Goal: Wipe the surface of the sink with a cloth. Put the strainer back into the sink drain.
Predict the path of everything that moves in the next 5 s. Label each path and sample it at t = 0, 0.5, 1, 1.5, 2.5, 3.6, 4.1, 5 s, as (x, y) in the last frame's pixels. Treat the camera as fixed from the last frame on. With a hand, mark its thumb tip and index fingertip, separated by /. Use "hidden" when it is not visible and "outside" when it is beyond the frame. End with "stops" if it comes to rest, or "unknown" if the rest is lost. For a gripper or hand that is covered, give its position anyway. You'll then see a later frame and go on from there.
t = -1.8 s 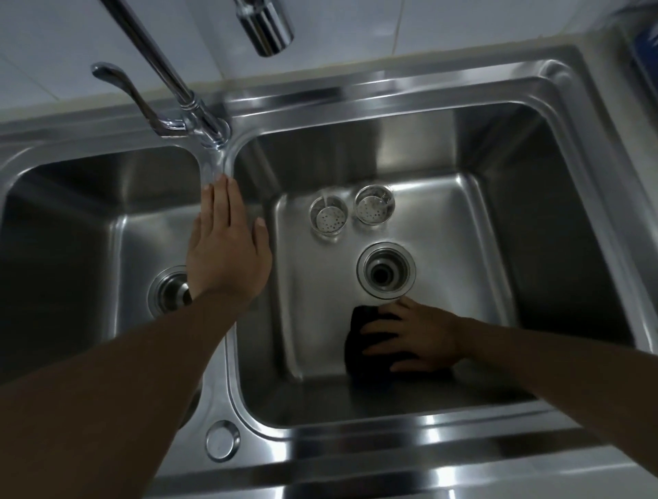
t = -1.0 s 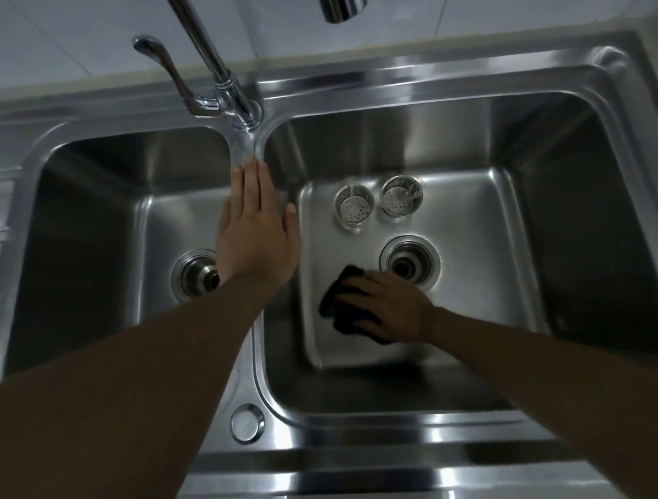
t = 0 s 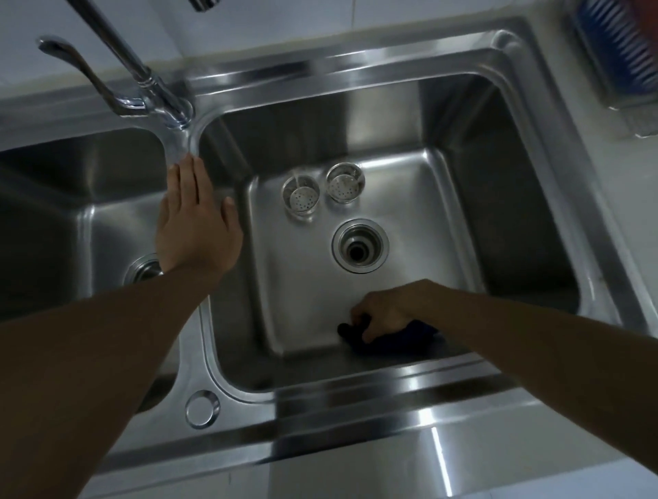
blue and gray cloth: (391, 335) (450, 266) (396, 237) (353, 315) (330, 347) (374, 256) (535, 183) hidden
left hand: (225, 201)/(189, 161) (225, 202)/(190, 161) (227, 200)/(191, 159) (228, 201)/(191, 161) (226, 200)/(191, 160) (345, 237)/(349, 217) unknown
right hand: (362, 340)/(361, 328) (445, 277)/(429, 253) (401, 247)/(390, 225) (365, 328)/(349, 307) (300, 348)/(314, 337) (362, 189)/(392, 151) unknown

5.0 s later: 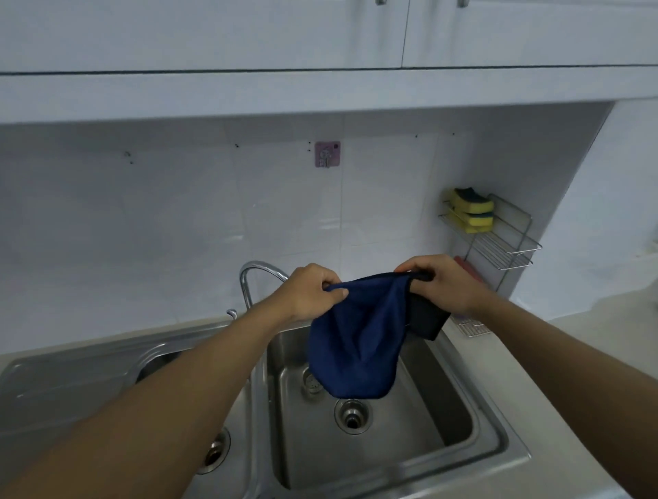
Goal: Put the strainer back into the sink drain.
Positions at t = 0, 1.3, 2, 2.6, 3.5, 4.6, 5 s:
blue and gray cloth: (362, 331) (338, 324) (348, 328) (336, 358) (315, 352) (345, 272) (334, 242)
left hand: (344, 290)/(341, 300) (327, 311)/(312, 319) (309, 284)/(310, 288) (292, 298)/(293, 296) (315, 251)/(322, 250) (334, 187)/(336, 192) (329, 170)/(330, 175)
right hand: (406, 284)/(393, 279) (364, 265)/(362, 265) (392, 291)/(378, 283) (358, 297)/(363, 295) (338, 251)/(329, 258) (347, 186)/(345, 191) (339, 166)/(337, 176)

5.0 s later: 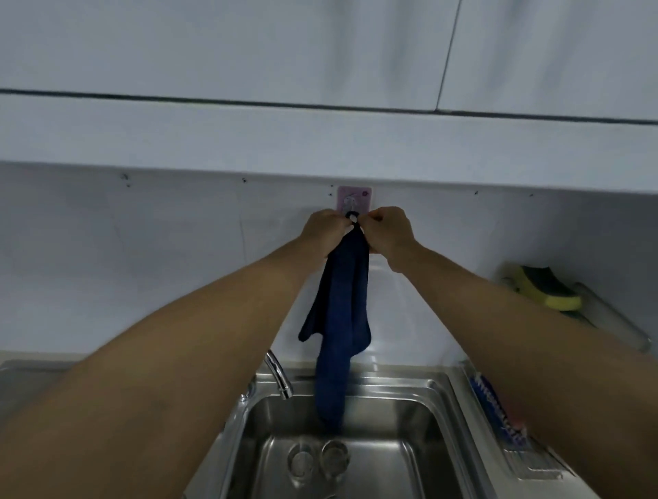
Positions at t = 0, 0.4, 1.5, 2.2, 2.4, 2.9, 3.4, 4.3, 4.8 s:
blue and gray cloth: (341, 314) (335, 321) (350, 336) (342, 362) stops
left hand: (350, 222)/(350, 229) (348, 231)/(349, 235) (298, 324)/(299, 321) (307, 330)/(299, 303) (300, 345)/(294, 311) (246, 447)/(246, 403) outside/(266, 484) (323, 465)/(322, 449) (335, 464)/(334, 445)
right hand: (363, 219)/(358, 231) (352, 224)/(355, 241) (383, 319)/(386, 325) (361, 328)/(377, 300) (349, 346)/(366, 310) (327, 446)/(346, 405) outside/(344, 493) (347, 462)/(357, 457) (357, 466)/(359, 469)

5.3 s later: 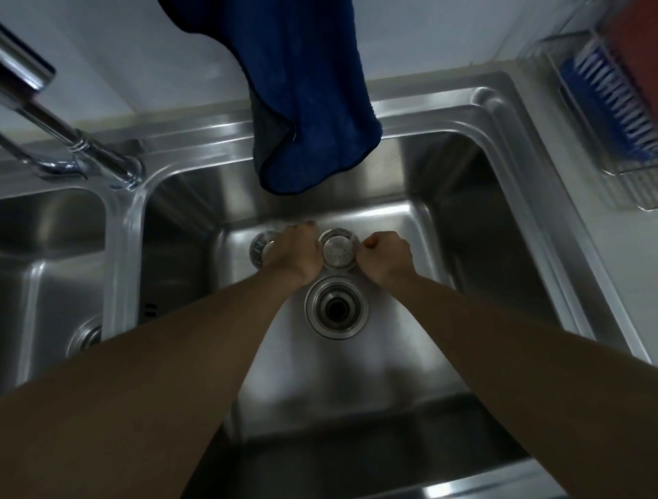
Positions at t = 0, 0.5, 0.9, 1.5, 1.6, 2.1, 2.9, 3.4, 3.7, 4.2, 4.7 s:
metal sink strainer basket: (338, 249) (346, 246) (271, 253) (7, 326) outside (69, 350) (104, 348) stops
metal sink strainer basket: (264, 249) (264, 249) (264, 249) (264, 249) (264, 249) (264, 249) (264, 249) (264, 249) (264, 249) (272, 254) (306, 277)
left hand: (313, 240)/(315, 237) (320, 239)/(326, 242) (236, 257)/(244, 255) outside outside (26, 381)/(34, 374) (32, 372)/(45, 364) (25, 286)/(34, 265) (155, 254)/(161, 234) (255, 264)/(251, 255) (285, 280)/(283, 280)
right hand: (356, 240)/(361, 260) (365, 242)/(367, 245) (278, 238)/(294, 251) (27, 300)/(28, 301) (1, 316)/(6, 314) (72, 333)/(79, 326) (77, 318)/(85, 303) (88, 249)/(104, 221) (221, 240)/(231, 216) (276, 250)/(285, 236) (317, 272)/(317, 266)

